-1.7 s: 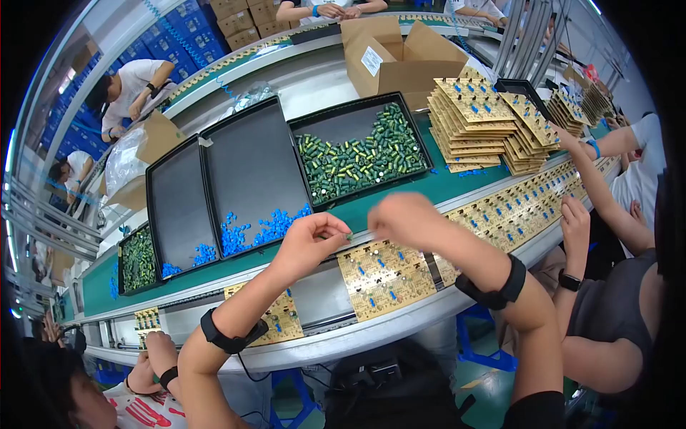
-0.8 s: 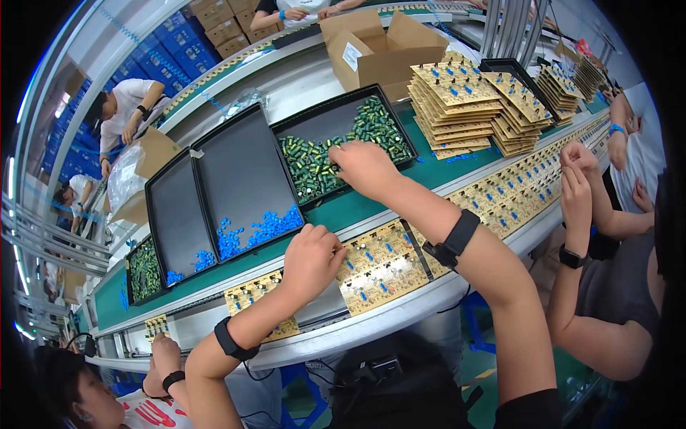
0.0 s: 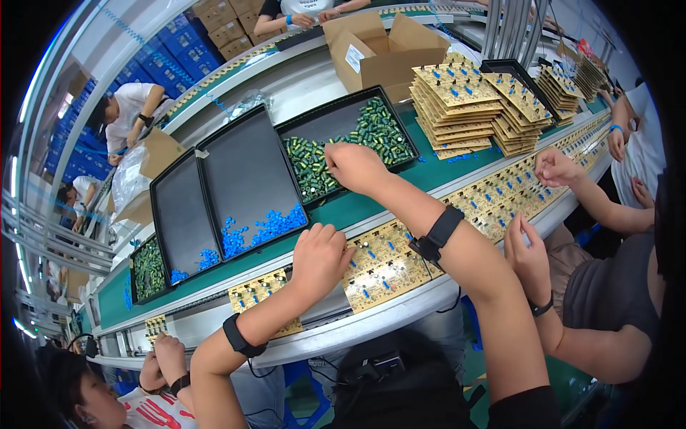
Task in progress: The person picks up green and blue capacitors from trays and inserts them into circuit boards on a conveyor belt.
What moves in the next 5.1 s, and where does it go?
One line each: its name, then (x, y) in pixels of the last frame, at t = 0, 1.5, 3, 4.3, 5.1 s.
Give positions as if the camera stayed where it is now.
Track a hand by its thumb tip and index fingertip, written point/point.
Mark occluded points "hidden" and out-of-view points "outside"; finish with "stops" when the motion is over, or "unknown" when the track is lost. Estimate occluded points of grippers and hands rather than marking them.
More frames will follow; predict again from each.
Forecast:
green capacitor: hidden hidden hidden (349, 168) (405, 226)
left hand: (350, 252)/(340, 252) (335, 185)/(333, 182) (329, 266)/(335, 262) (341, 298)/(349, 286) (333, 186)/(331, 180)
right hand: (336, 170)/(334, 164) (405, 251)/(399, 244) (363, 201)/(367, 189) (356, 171)/(352, 164) (409, 230)/(404, 224)

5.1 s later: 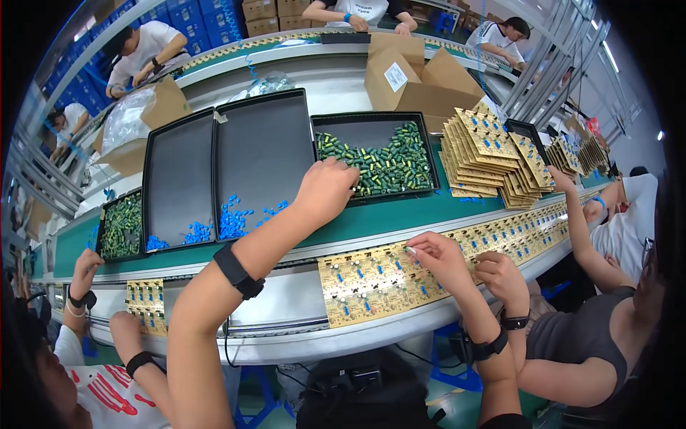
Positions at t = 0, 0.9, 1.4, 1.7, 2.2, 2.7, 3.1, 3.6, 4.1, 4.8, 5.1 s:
green capacitor: (408, 249) (392, 254) hidden hidden hidden hidden hidden hidden hidden hidden hidden
green capacitor: (354, 190) (358, 209) (363, 239) (358, 241) hidden hidden hidden hidden hidden hidden hidden
green capacitor: hidden hidden hidden hidden hidden hidden hidden (380, 216) (401, 263) (387, 288) (386, 288)
left hand: (348, 193)/(349, 186) (356, 215)/(357, 207) (361, 241)/(366, 237) (354, 243)/(359, 239) (351, 259)/(353, 255) (348, 259)/(348, 256) (348, 259)/(348, 256) (351, 233)/(360, 225) (361, 196)/(356, 194) stops
right hand: (411, 253)/(407, 246) (395, 254)/(402, 253) (386, 261)/(393, 254) (374, 265)/(382, 258) (361, 188)/(371, 169) (366, 181)/(367, 170) (368, 177)/(368, 170) (380, 219)/(385, 212) (407, 267)/(398, 257) (394, 291)/(394, 286) (395, 291)/(394, 287)

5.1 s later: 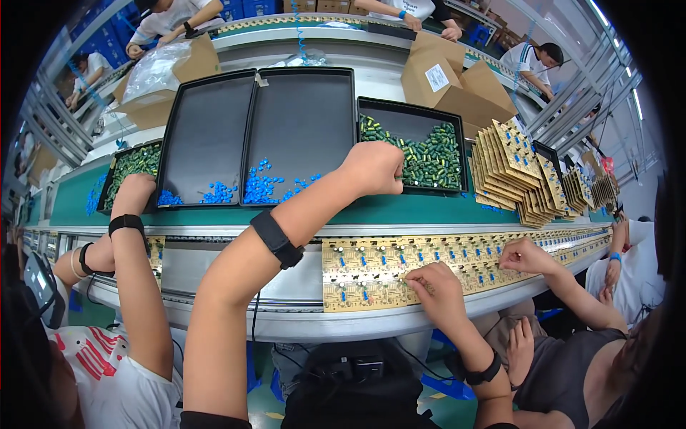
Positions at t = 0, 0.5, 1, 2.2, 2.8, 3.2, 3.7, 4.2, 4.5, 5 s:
green capacitor: hidden (387, 226) (361, 259) hidden hidden hidden hidden hidden hidden hidden
left hand: (393, 185)/(390, 178) (393, 234)/(397, 226) (352, 261)/(363, 254) (361, 280)/(366, 277) (302, 191)/(297, 186) (314, 192)/(316, 187) (326, 187)/(329, 184) (340, 240)/(353, 232) (348, 296)/(367, 289) (339, 309)/(360, 302)
right hand: (412, 283)/(412, 279) (405, 286)/(403, 278) (331, 187)/(328, 182) (325, 170)/(326, 170) (395, 296)/(396, 292) (386, 301)/(391, 300) (384, 298)/(389, 299) (378, 294)/(384, 293) (414, 196)/(427, 190) (390, 179)/(392, 177)

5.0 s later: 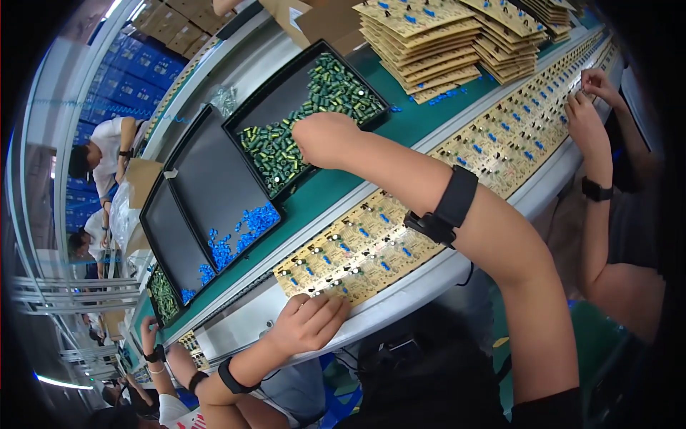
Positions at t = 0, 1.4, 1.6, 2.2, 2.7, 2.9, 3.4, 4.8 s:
green capacitor: hidden (376, 184) (389, 187) (389, 195) (375, 206) (360, 215) hidden hidden
left hand: (332, 315)/(344, 302) (313, 244)/(316, 234) (287, 174)/(292, 170) (292, 176)/(296, 174) (287, 172)/(285, 168) (294, 181)/(288, 178) (280, 220)/(273, 217) (287, 258)/(287, 252)
right hand: (313, 158)/(314, 154) (379, 188)/(378, 189) (396, 183)/(384, 183) (397, 194)/(388, 188) (380, 212)/(378, 200) (365, 222)/(361, 211) (336, 235)/(330, 229) (299, 176)/(300, 162)

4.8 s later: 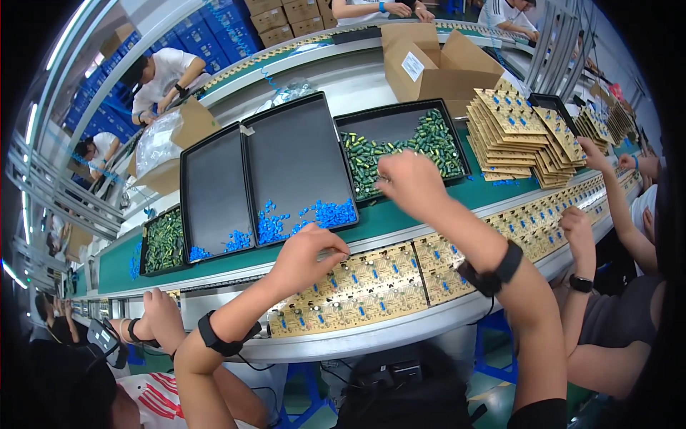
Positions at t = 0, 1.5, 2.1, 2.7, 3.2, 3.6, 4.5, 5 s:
green capacitor: hidden (417, 243) (408, 253) (402, 254) hidden hidden hidden hidden
green capacitor: hidden hidden hidden hidden hidden hidden (413, 249) (422, 285)
left hand: (347, 257)/(349, 252) (384, 183)/(389, 176) (392, 178)/(390, 174) (379, 200)/(378, 196) (377, 239)/(379, 240) (379, 258)/(380, 254) (384, 219)/(389, 213) (393, 187)/(394, 186)
right hand: (384, 194)/(391, 183) (424, 247)/(417, 240) (414, 254)/(415, 249) (404, 256)/(414, 253) (399, 180)/(407, 169) (390, 175)/(399, 169) (422, 253)/(416, 245) (431, 288)/(425, 278)

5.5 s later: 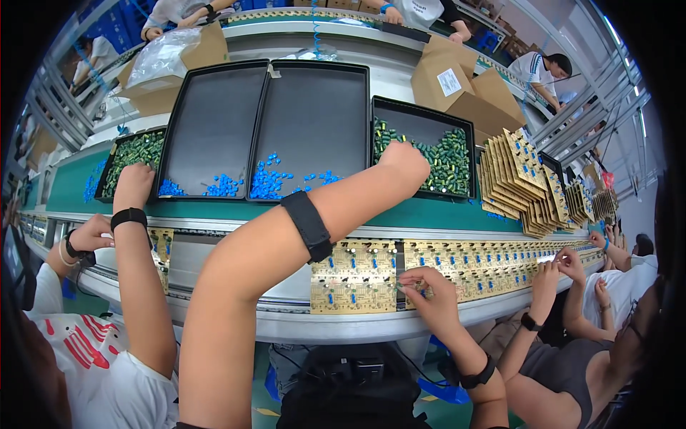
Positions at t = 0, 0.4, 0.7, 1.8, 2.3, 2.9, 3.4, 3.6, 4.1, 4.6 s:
green capacitor: hidden hidden hidden hidden (391, 169) (385, 182) (392, 215) (391, 264) (392, 275) (376, 283)
left hand: (402, 183)/(405, 178) (408, 182)/(411, 178) (378, 216)/(379, 210) (342, 280)/(343, 275) (342, 281)/(340, 277) (339, 283)/(336, 278) (348, 273)/(341, 267) (389, 206)/(387, 203) (419, 190)/(415, 183) (424, 181)/(424, 180)
right hand: (405, 291)/(405, 278) (404, 289)/(404, 280) (399, 287)/(395, 279) (396, 175)/(403, 168) (396, 170)/(403, 169) (389, 185)/(398, 181) (397, 222)/(399, 212) (396, 266)/(392, 259) (396, 279)/(392, 270) (383, 290)/(382, 281)

